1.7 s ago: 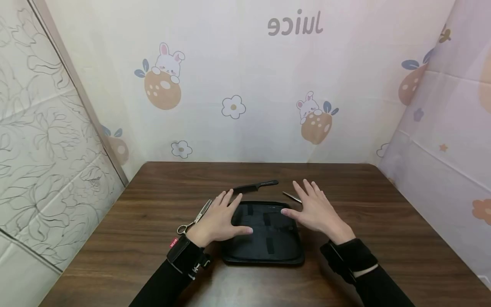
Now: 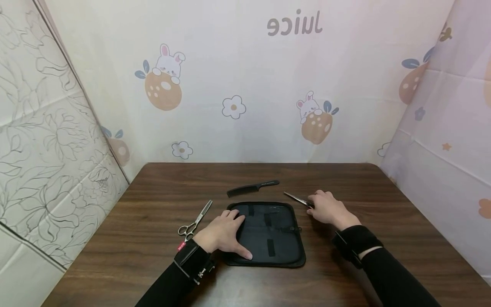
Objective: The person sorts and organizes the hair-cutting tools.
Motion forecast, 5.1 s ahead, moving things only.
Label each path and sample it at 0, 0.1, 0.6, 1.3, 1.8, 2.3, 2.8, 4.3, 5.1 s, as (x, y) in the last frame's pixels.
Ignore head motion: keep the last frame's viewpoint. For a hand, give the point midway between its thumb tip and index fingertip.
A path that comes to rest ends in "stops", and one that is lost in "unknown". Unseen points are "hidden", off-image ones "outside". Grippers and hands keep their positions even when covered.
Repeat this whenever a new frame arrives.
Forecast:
silver pointed hair-cutting scissors: (304, 202) (304, 202) (304, 203) (303, 201) (304, 201) (304, 201) (300, 201) (284, 203) (276, 204)
right hand: (316, 206) (317, 207) (320, 209) (321, 210) (321, 210) (320, 211) (315, 210) (297, 212) (289, 213)

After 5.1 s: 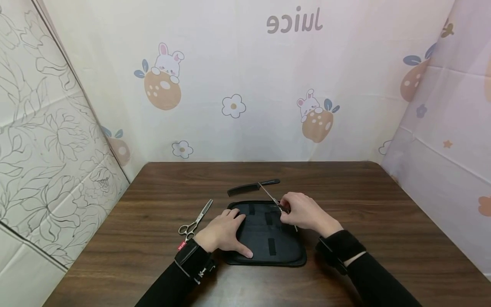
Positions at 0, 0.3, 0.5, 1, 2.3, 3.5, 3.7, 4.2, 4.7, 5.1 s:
silver pointed hair-cutting scissors: (278, 204) (276, 204) (276, 204) (272, 205) (267, 206) (264, 205) (264, 205) (262, 205) stops
right hand: (290, 212) (289, 212) (289, 212) (284, 212) (278, 215) (275, 214) (275, 214) (273, 214) stops

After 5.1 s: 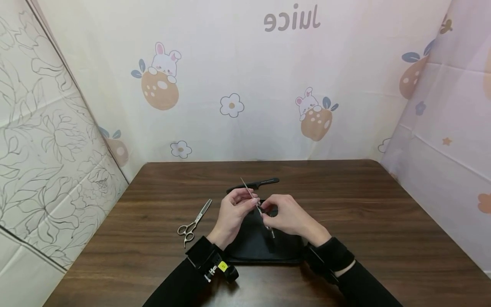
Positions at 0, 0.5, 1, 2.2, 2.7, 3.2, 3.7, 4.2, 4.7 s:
silver pointed hair-cutting scissors: (258, 206) (257, 206) (255, 208) (240, 196) stops
left hand: (262, 196) (260, 195) (260, 194) (249, 184) (249, 186) (251, 189) (252, 193) (251, 195) (248, 197)
right hand: (269, 215) (267, 214) (274, 212) (288, 233) stops

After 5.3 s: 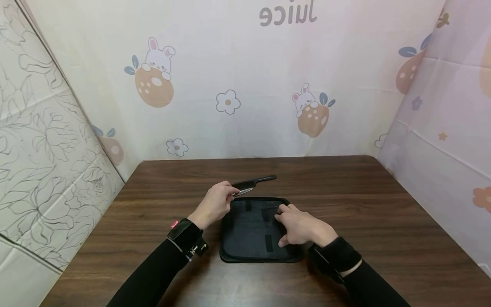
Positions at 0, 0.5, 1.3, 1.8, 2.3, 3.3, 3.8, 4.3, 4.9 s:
silver pointed hair-cutting scissors: (234, 194) (229, 196) (220, 198) (222, 201) (222, 203) (223, 204) (225, 204) stops
left hand: (243, 197) (239, 197) (234, 202) (235, 206) (234, 208) (237, 208) (239, 207) stops

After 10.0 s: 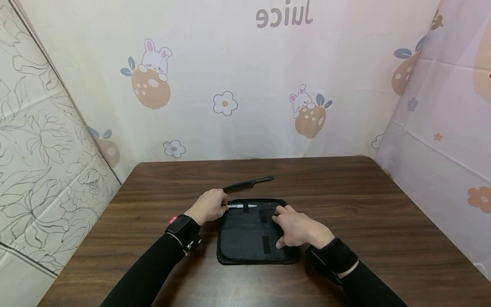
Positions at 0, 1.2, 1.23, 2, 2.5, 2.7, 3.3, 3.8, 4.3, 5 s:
left hand: (233, 209) (238, 209) (238, 209) (239, 209) (241, 209) stops

